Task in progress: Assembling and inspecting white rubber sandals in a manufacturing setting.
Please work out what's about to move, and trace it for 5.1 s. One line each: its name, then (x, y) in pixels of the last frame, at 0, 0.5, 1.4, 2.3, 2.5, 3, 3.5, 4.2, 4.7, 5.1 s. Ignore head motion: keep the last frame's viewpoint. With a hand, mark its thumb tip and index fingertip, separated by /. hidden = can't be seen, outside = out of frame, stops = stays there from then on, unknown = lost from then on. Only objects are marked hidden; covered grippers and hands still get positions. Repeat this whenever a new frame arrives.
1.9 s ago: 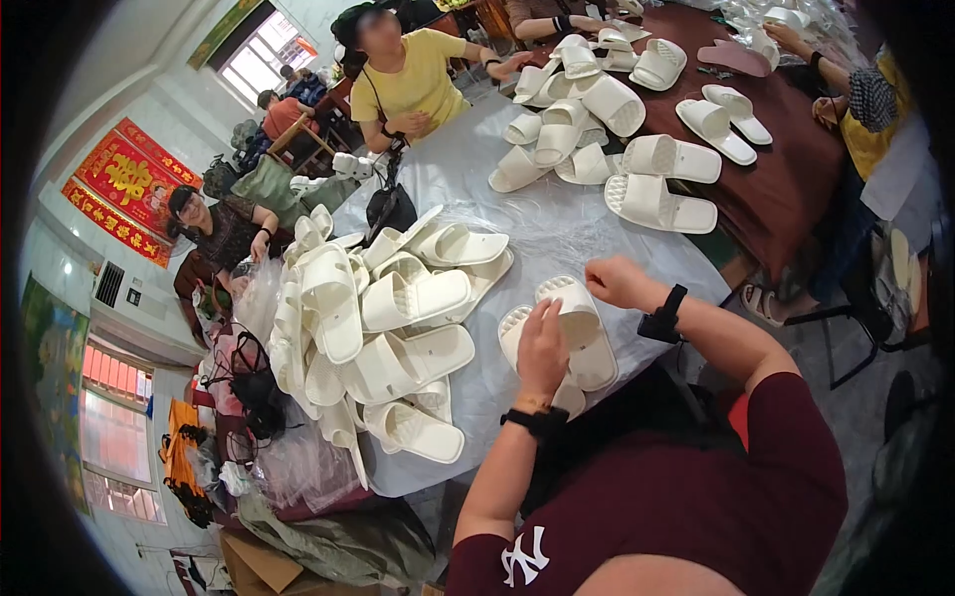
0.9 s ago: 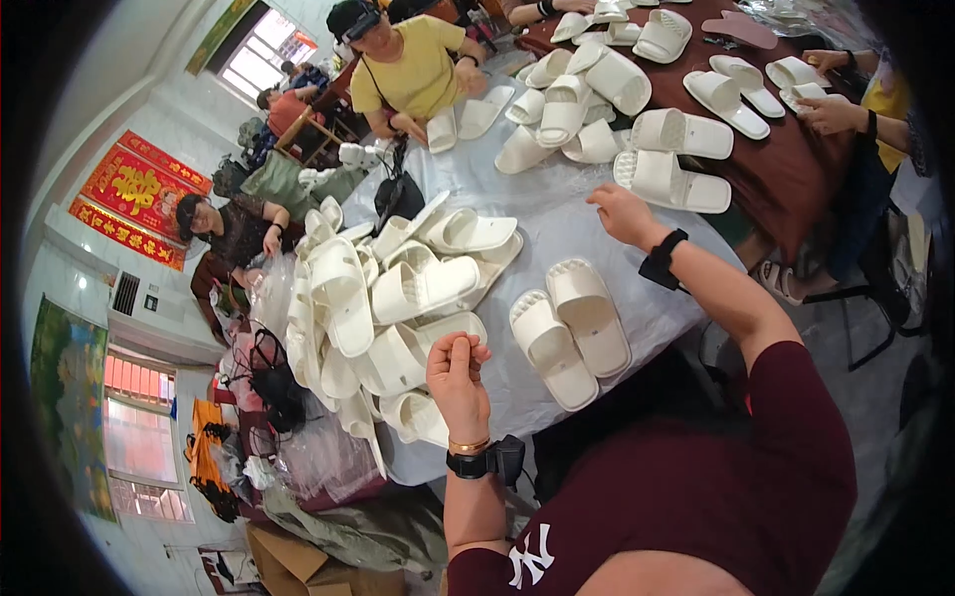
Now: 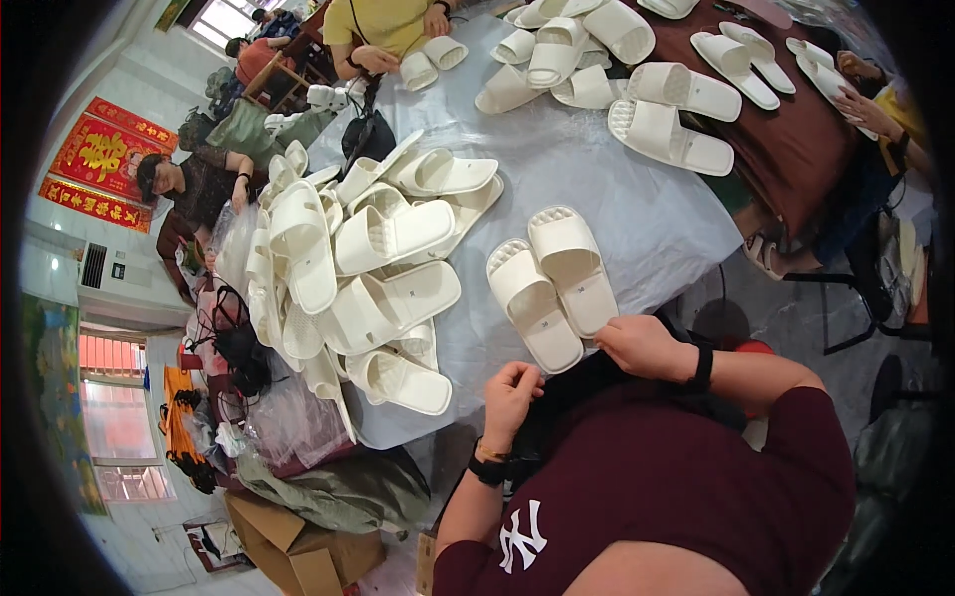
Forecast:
left hand: (533, 367)/(538, 372) (552, 377)/(555, 387) (482, 274)/(485, 290) (506, 234)/(509, 232) (509, 236)/(513, 233) (508, 237)/(515, 233) (511, 238)/(518, 234) (525, 238)/(527, 237) (531, 235)/(530, 232) (535, 296)/(528, 294)
right hand: (602, 349)/(608, 345) (609, 355)/(615, 350) (598, 211)/(600, 211) (532, 231)/(529, 227) (535, 234)/(532, 230) (535, 235)/(533, 233) (535, 235)/(534, 234) (543, 234)/(542, 233) (540, 232)/(540, 229) (600, 218)/(597, 205)

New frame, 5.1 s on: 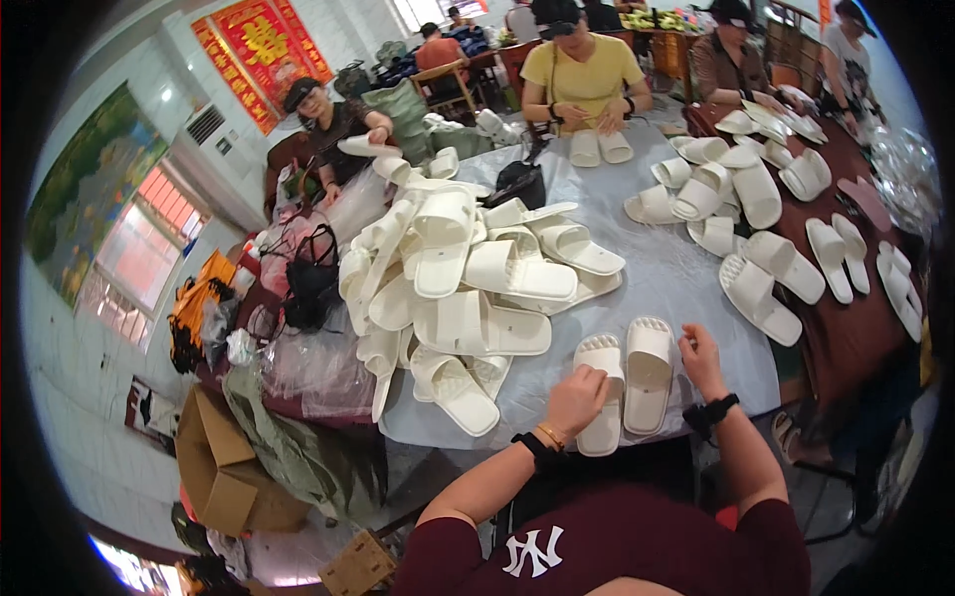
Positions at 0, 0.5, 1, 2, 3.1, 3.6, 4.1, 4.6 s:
white rubber sandal: (598, 393) (602, 382) (551, 316) hidden hidden hidden hidden hidden
white rubber sandal: (648, 374) (646, 372) (601, 334) hidden hidden hidden hidden hidden
white rubber sandal: (760, 299) (760, 299) (760, 299) (759, 297) (713, 314) (626, 388) (592, 384) (599, 384)
white rubber sandal: (783, 265) (783, 265) (783, 265) (791, 266) (745, 290) (672, 346) (650, 371) (650, 371)
left hand: (607, 378)/(602, 374) (642, 378)/(619, 386) (587, 322)/(566, 334) (465, 257)/(446, 232) (585, 402)/(581, 378) (608, 398)/(591, 362) (579, 381)/(578, 354) (582, 380)/(581, 354)
right hand: (680, 341)/(681, 331) (676, 349)/(676, 344) (680, 351)/(676, 346) (767, 295)/(770, 282) (735, 301)/(738, 299) (687, 338)/(681, 313) (661, 312)/(657, 309) (657, 304)/(660, 301)

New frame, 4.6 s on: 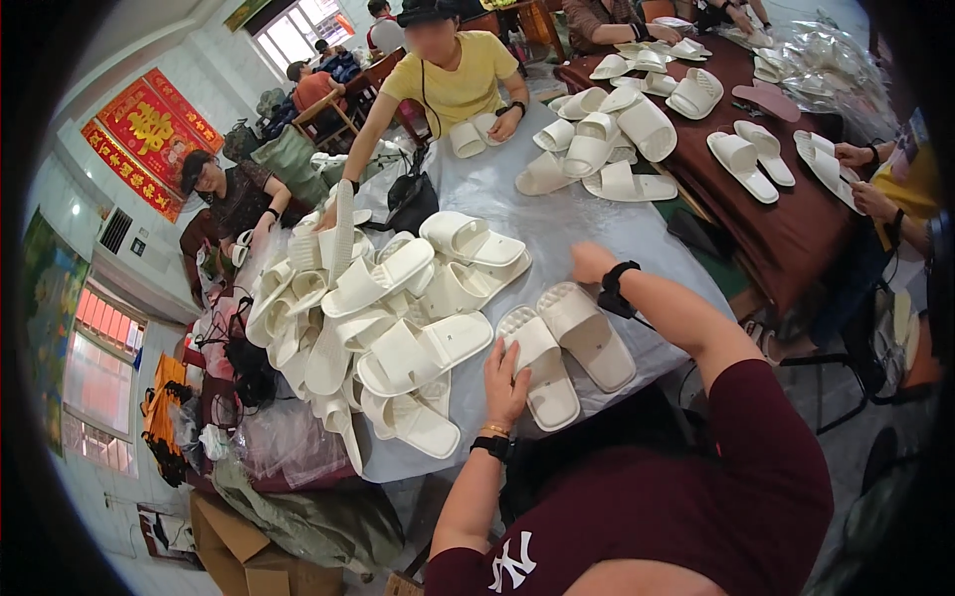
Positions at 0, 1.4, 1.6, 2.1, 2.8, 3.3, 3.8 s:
left hand: (523, 369)/(512, 345) (572, 315)/(569, 313) (573, 315)/(569, 313) (573, 313)/(570, 312) (575, 311)/(570, 305) (558, 296)/(556, 291) (559, 297)/(559, 298)
right hand: (575, 270)/(577, 266) (578, 282)/(590, 281) (579, 281)/(586, 280) (568, 277)/(576, 276) (574, 270)/(577, 270) (567, 290)/(574, 292) (579, 274)/(550, 265)

